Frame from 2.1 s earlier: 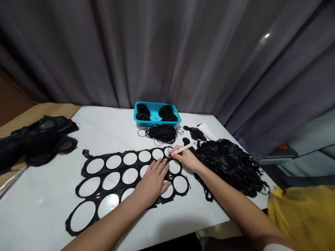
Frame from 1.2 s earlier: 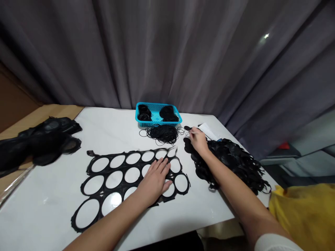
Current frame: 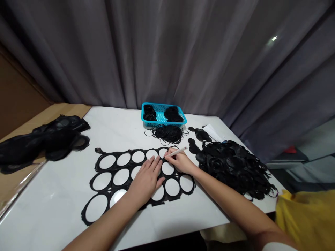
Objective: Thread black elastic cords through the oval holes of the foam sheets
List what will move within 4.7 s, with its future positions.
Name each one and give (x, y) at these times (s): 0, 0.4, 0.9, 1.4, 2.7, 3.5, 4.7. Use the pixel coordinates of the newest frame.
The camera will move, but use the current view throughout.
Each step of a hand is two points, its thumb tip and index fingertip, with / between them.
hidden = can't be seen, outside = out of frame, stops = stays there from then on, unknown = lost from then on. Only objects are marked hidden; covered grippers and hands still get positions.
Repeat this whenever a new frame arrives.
white pen-shaped pick tool: (177, 151) (184, 138) (188, 151) (182, 169) (191, 191) (196, 163) (175, 200)
small bunch of black elastic rings: (170, 152) (179, 138) (174, 152) (168, 169) (173, 188) (187, 160) (158, 195)
left hand: (163, 176)/(164, 162) (162, 177)/(163, 162) (168, 194)/(169, 177) (167, 196)/(169, 179) (172, 222)/(172, 202) (171, 220)/(173, 201) (156, 229)/(159, 210)
right hand: (166, 157)/(168, 160) (183, 140)/(183, 142) (175, 157)/(180, 159) (171, 174)/(173, 177) (178, 195)/(182, 201) (193, 164)/(190, 166) (162, 207)/(163, 212)

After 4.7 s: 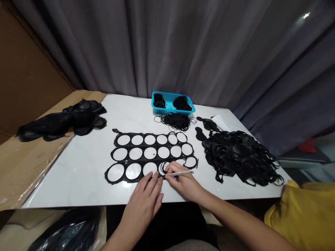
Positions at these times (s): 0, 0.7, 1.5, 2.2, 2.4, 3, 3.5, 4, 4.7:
white pen-shaped pick tool: (179, 173) (178, 145) (174, 162) (189, 119) (192, 119) (173, 139) (172, 141) (185, 119) (160, 135)
small bunch of black elastic rings: (164, 167) (167, 147) (162, 153) (182, 123) (180, 126) (163, 137) (163, 137) (180, 122) (149, 139)
left hand: (161, 193)/(164, 180) (162, 176)/(164, 163) (160, 175)/(163, 161) (162, 175)/(161, 164) (161, 171)/(162, 160) (160, 161)/(161, 148) (161, 160)/(162, 148) (160, 162)/(161, 149) (148, 159)/(149, 148)
right hand: (167, 177)/(168, 181) (168, 149)/(170, 152) (165, 161)/(164, 164) (182, 121)/(182, 124) (179, 123)/(184, 125) (162, 142)/(167, 145) (163, 143)/(167, 146) (182, 120)/(182, 124) (150, 142)/(155, 142)

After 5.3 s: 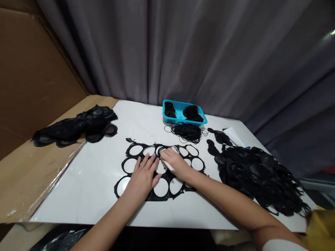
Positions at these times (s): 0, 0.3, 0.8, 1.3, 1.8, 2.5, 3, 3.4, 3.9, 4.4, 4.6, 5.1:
white pen-shaped pick tool: (167, 165) (193, 126) (179, 128) (186, 125) (159, 145) (153, 163) (161, 138) (166, 123) (161, 122) (143, 149) (144, 149) (142, 142)
small bunch of black elastic rings: (161, 151) (182, 131) (166, 137) (169, 129) (148, 151) (151, 146) (158, 137) (162, 131) (151, 134) (134, 152) (135, 152) (137, 140)
left hand: (159, 172)/(159, 160) (158, 172)/(159, 160) (157, 172)/(159, 160) (157, 173)/(159, 160) (145, 171)/(145, 159) (144, 173)/(146, 160) (144, 173)/(146, 161) (143, 174)/(146, 161) (142, 174)/(142, 161) (138, 174)/(137, 161) stops
right hand: (163, 156)/(164, 160) (181, 128)/(183, 130) (171, 131)/(173, 129) (171, 120)/(175, 120) (148, 152)/(153, 152) (151, 153)/(151, 154) unknown

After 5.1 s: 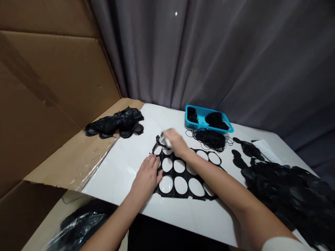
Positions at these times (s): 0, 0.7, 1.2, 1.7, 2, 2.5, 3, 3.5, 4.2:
white pen-shaped pick tool: (167, 141) (194, 136) (201, 142) (196, 166) (195, 167) (195, 168) (202, 144) (200, 141) (180, 164)
small bunch of black elastic rings: (163, 138) (179, 143) (187, 148) (184, 163) (184, 163) (184, 164) (197, 142) (185, 148) (169, 161)
left hand: (161, 170)/(161, 159) (152, 160)/(154, 151) (162, 178)/(163, 165) (179, 190)/(181, 173) (177, 190)/(181, 173) (178, 190)/(181, 174) (177, 189)/(180, 175) (173, 189)/(173, 174) (169, 189)/(166, 173)
right hand: (167, 139)/(167, 140) (178, 141)/(183, 141) (191, 144)/(194, 145) (183, 170)/(189, 172) (183, 170)/(188, 174) (184, 169)/(187, 174) (198, 145)/(197, 149) (184, 145)/(191, 146) (169, 169)/(174, 172)

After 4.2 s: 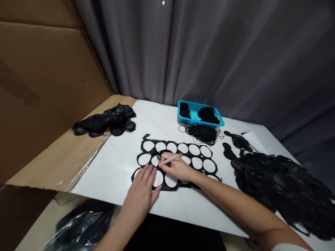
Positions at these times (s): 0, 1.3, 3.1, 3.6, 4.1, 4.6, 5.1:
white pen-shaped pick tool: (171, 159) (157, 155) (218, 125) (187, 175) (185, 188) (194, 157) (188, 179)
small bunch of black elastic rings: (160, 158) (150, 159) (201, 126) (180, 165) (175, 171) (181, 161) (174, 173)
left hand: (160, 184)/(158, 169) (154, 184)/(152, 170) (147, 177)/(145, 166) (168, 200)/(170, 187) (166, 200)/(170, 187) stops
right hand: (160, 165)/(165, 167) (147, 164)/(150, 164) (199, 120)/(204, 120) (174, 180)/(178, 184) (173, 188)/(174, 193) (181, 162)/(186, 164) (176, 183)/(180, 188)

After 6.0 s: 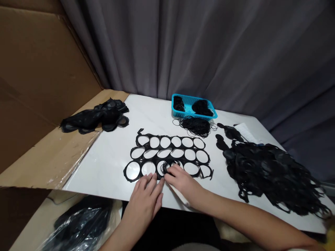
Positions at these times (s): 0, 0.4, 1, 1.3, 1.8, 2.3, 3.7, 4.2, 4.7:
white pen-shaped pick tool: (177, 193) (190, 133) (190, 148) (186, 149) (187, 147) (176, 148) (161, 142) (146, 172) (144, 193)
small bunch of black elastic rings: (170, 165) (186, 127) (171, 162) (167, 157) (170, 157) (163, 160) (148, 154) (140, 165) (138, 168)
left hand: (159, 192)/(165, 180) (159, 192)/(165, 179) (168, 159)/(169, 154) (161, 153)/(163, 152) (157, 153)/(159, 155) (146, 167)/(149, 163) (140, 198)/(142, 185) (134, 200)/(136, 185) (133, 198)/(135, 185)
right hand: (169, 185)/(167, 188) (186, 131)/(186, 135) (177, 158)/(182, 158) (175, 157)/(180, 157) (176, 154)/(181, 153) (163, 155)/(167, 155) (147, 152)/(153, 151) (136, 181)/(141, 184) (135, 186)/(134, 191)

